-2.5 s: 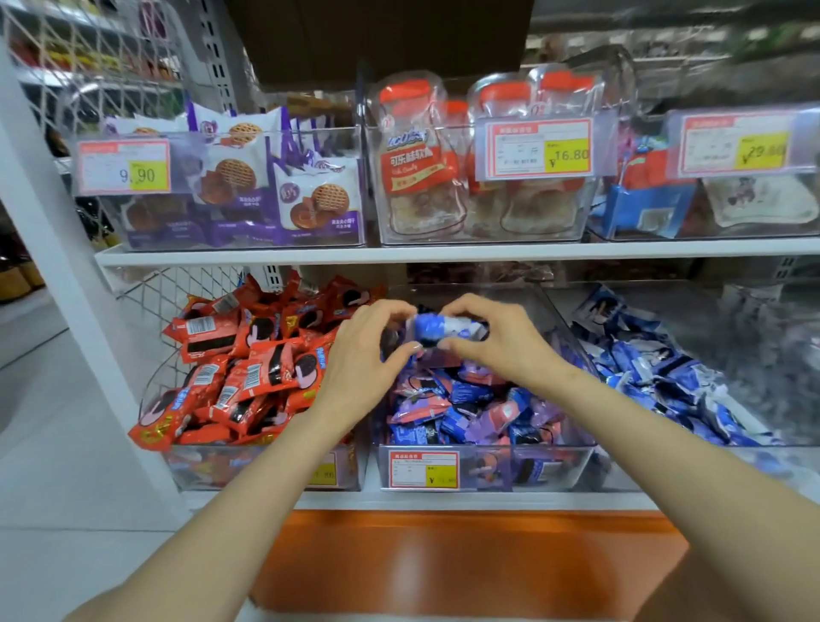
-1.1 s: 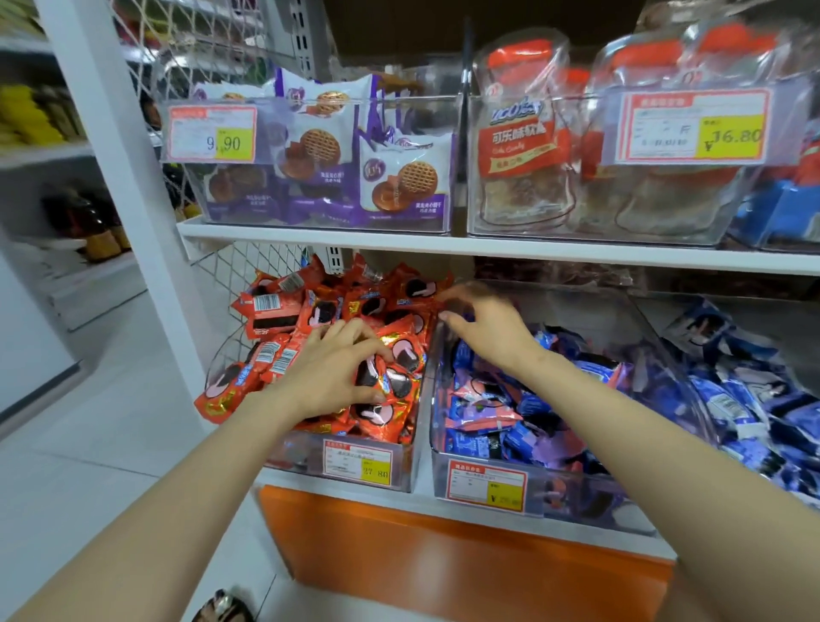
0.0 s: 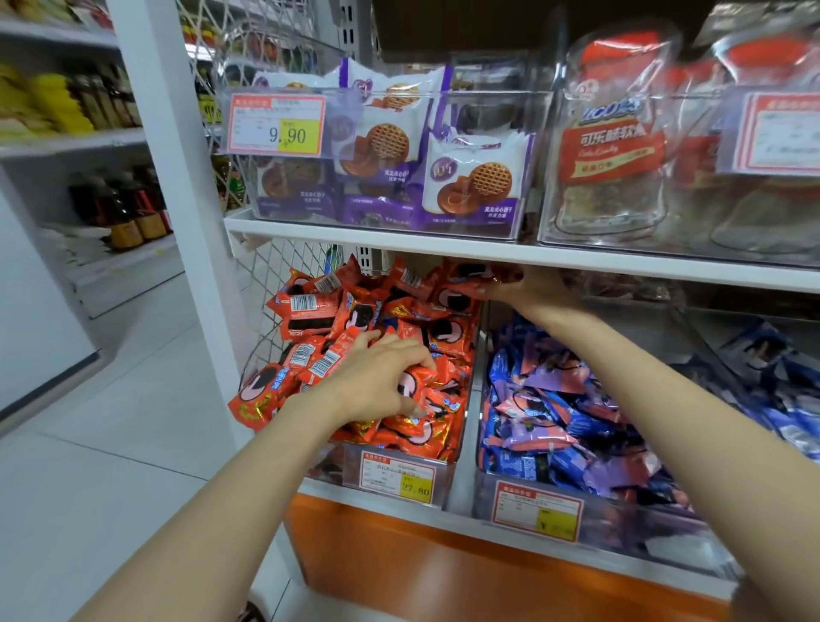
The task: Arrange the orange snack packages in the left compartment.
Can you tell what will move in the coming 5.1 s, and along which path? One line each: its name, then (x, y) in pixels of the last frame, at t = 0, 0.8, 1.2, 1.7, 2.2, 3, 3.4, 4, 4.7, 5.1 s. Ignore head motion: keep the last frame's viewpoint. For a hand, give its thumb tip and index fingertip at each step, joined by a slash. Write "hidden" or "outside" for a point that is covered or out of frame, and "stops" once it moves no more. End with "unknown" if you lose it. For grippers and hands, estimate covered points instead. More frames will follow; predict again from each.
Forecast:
blue and white cookie packet: hidden hidden hidden hidden hidden hidden hidden (410, 299) (396, 331) (302, 306)
orange snack packet with black stripe: hidden (353, 366) (363, 365) (353, 332) (383, 345) (350, 364) (355, 365) (357, 359) (345, 364) (338, 366)
orange snack packet: hidden hidden (433, 315) (456, 352) hidden hidden hidden hidden hidden hidden
left hand: (428, 407)/(436, 363) (382, 390)/(355, 337) (382, 389)/(365, 338) (351, 349)/(348, 310) (375, 370)/(372, 339) (359, 357)/(345, 341) (367, 359)/(354, 341) (370, 351)/(361, 331) (362, 340)/(359, 339) (269, 315)/(264, 326)
right hand: (463, 286)/(489, 245) (418, 316)/(424, 305) (436, 318)/(444, 300) (457, 342)/(448, 321) (424, 428)/(425, 404) (422, 307)/(417, 281) (432, 288)/(434, 293) (419, 303)/(421, 290) (444, 302)/(431, 315) (360, 315)/(365, 279)

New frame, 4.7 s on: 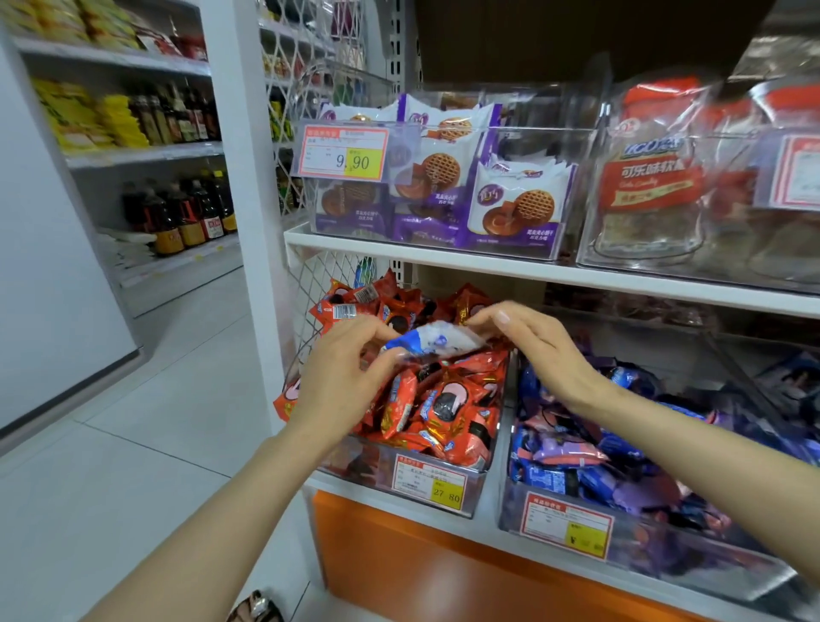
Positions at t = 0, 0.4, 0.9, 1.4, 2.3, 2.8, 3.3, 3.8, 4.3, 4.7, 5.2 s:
blue and white cookie packet: (436, 341) (349, 314) (320, 318) (322, 318) (340, 316) (350, 320) (419, 343) (592, 416) hidden hidden hidden
blue and white cookie packet: hidden hidden hidden hidden hidden (430, 300) (543, 343) (727, 407) hidden hidden hidden
orange snack packet: (290, 398) (290, 398) (290, 398) (290, 398) (290, 398) (290, 398) (290, 398) (290, 398) (290, 398) (290, 398) (303, 384)
left hand: (403, 348)/(401, 348) (318, 321)/(315, 331) (291, 326)/(289, 335) (293, 326)/(289, 333) (311, 320)/(306, 329) (323, 322)/(319, 332) (377, 327)/(374, 343) (547, 395)/(540, 407) (815, 397)/(793, 384) (520, 372)/(530, 364) (320, 396)/(297, 367)
right hand: (483, 316)/(468, 328) (396, 325)/(401, 292) (476, 308)/(455, 306) (416, 335)/(404, 329) (391, 336)/(390, 333) (453, 274)/(471, 255) (565, 315)/(569, 316) (728, 370)/(734, 373) outside (654, 397)/(634, 382) (383, 426)/(347, 364)

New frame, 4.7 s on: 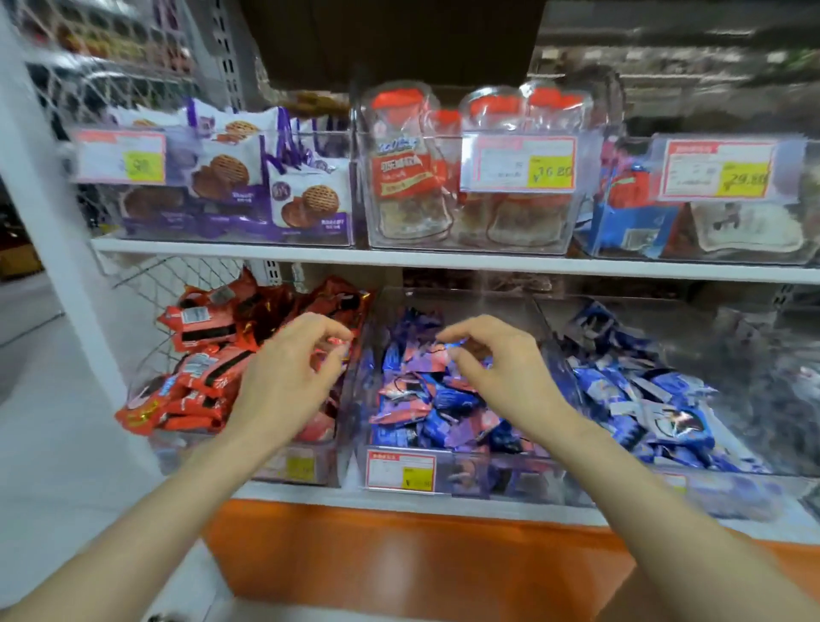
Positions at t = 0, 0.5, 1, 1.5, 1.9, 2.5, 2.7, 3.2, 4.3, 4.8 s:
orange snack packet: (149, 403) (140, 392) (168, 384) (138, 371) (211, 342) (223, 345) (223, 345) (222, 333) hidden hidden
left hand: (341, 347)/(349, 339) (163, 401)/(138, 376) (163, 415)/(142, 381) (142, 382)/(113, 369) (200, 355)/(185, 340) (215, 431)/(209, 376) (211, 400)/(204, 366) (208, 340)/(204, 316) (127, 392)/(122, 386) (131, 409)/(137, 403)
right hand: (453, 351)/(437, 342) (236, 418)/(197, 366) (254, 404)/(199, 368) (278, 309)/(260, 272) (275, 329)/(273, 301) (256, 410)/(224, 377) (269, 398)/(258, 374) (215, 353)/(213, 326) (230, 410)/(161, 392) (242, 389)/(209, 371)

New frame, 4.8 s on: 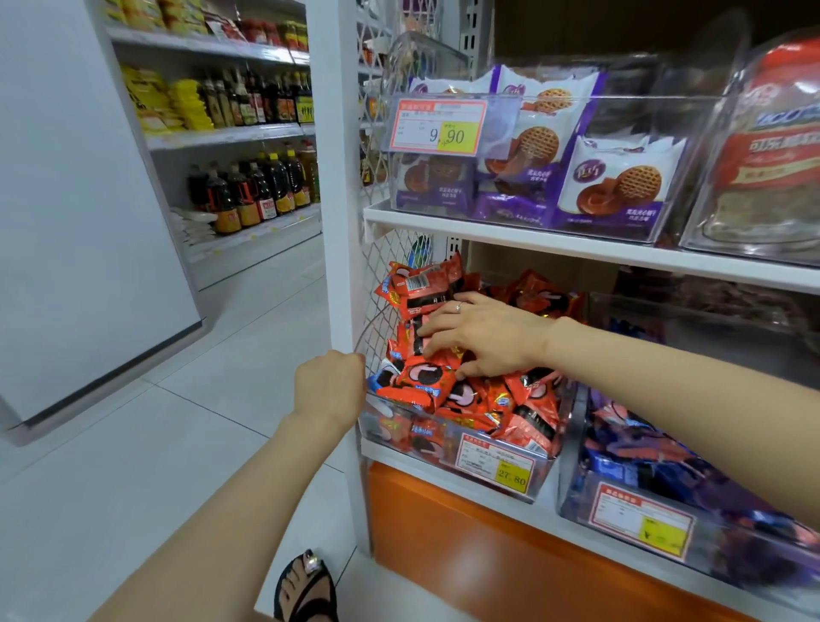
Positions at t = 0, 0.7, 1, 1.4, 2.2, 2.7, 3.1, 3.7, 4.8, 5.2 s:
blue and white cookie packet: (382, 377) (379, 358) (354, 353) (354, 346) (313, 368) (339, 368) (442, 357) (527, 415) (547, 339) (551, 340)
orange snack packet with barcode: (423, 295) (422, 299) (425, 300) (420, 304) (412, 308) (407, 310) (408, 315) (410, 323) stops
left hand: (351, 370)/(352, 365) (352, 345)/(347, 341) (314, 321)/(312, 324) (323, 324)/(319, 331) (291, 335)/(293, 343) (319, 337)/(320, 344) (414, 324)/(415, 329) (457, 420)/(460, 399) (477, 346)/(454, 338) (506, 398)/(492, 405)
right hand: (450, 374)/(418, 349) (441, 389)/(399, 359) (462, 381)/(424, 358) (402, 391)/(373, 372) (401, 357)/(387, 314) (433, 373)/(410, 326) (442, 375)/(412, 330) (531, 425)/(515, 398) (545, 344)/(542, 314) (548, 348)/(544, 321)

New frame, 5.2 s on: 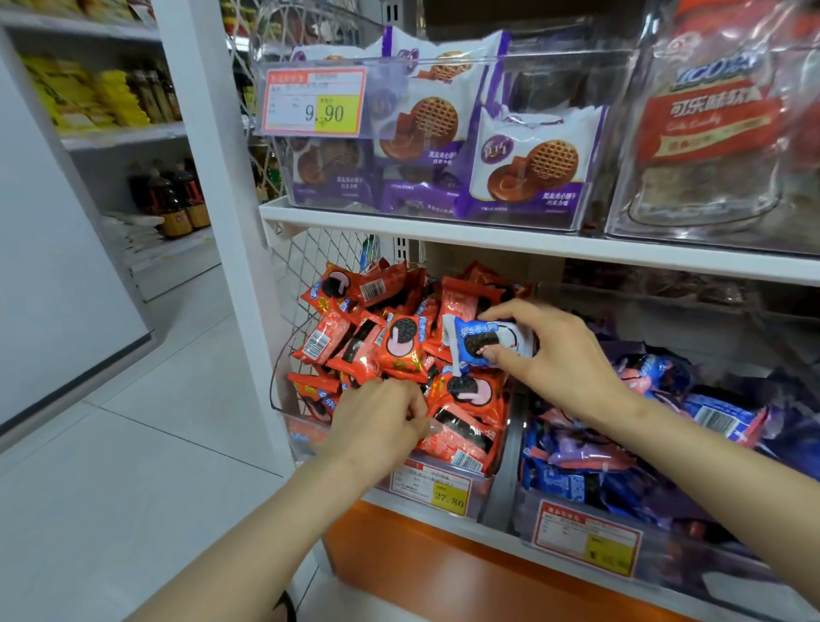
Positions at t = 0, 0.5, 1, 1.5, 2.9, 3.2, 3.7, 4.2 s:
blue and white cookie packet: (488, 342) (494, 339) (491, 350) (477, 370) (511, 331) (517, 327) (462, 352) (269, 338)
orange snack packet with barcode: (324, 339) (343, 314) (341, 324) stops
left hand: (442, 410)/(425, 421) (327, 308)/(316, 315) (447, 406)/(423, 395) (437, 402)/(427, 399) (402, 420)/(408, 423) (424, 390)/(430, 392) (437, 383)/(424, 329) (270, 336)/(246, 334)
right hand: (485, 352)/(479, 321) (489, 346)/(485, 322) (486, 358)/(482, 325) (472, 377)/(459, 345) (502, 336)/(507, 312) (509, 331)/(514, 305) (466, 365)/(470, 333) (343, 327)/(326, 271)

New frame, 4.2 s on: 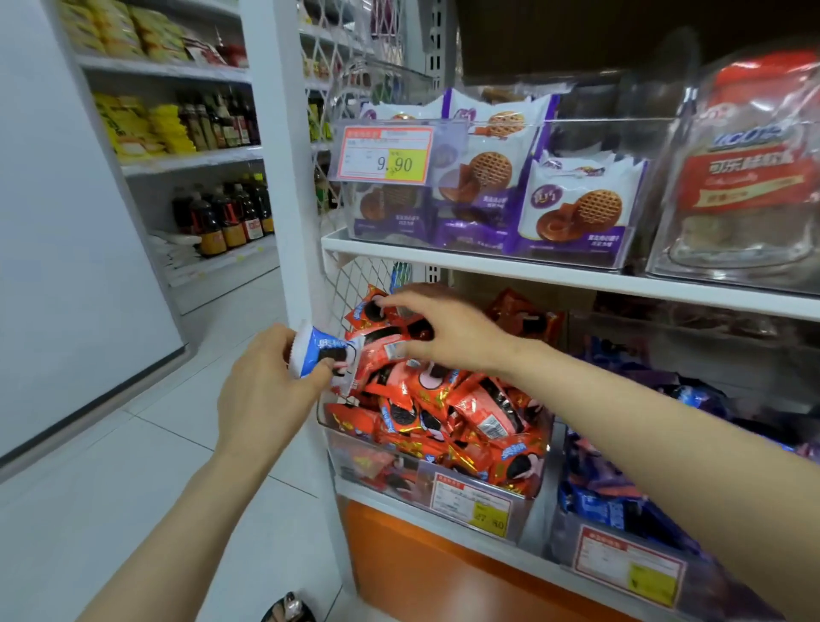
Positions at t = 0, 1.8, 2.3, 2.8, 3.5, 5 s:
blue and white cookie packet: (325, 358) (351, 356) (357, 357) (358, 362) (349, 368) (349, 359)
orange snack packet with barcode: (382, 346) (502, 417) stops
orange snack packet with cookie picture: (372, 309) (372, 309) (372, 309) (372, 309) (483, 351) (478, 361)
left hand: (326, 356)/(305, 353) (353, 350)/(329, 345) (360, 354)/(334, 349) (363, 354)/(335, 348) (354, 357)/(325, 350) (354, 346)/(329, 343)

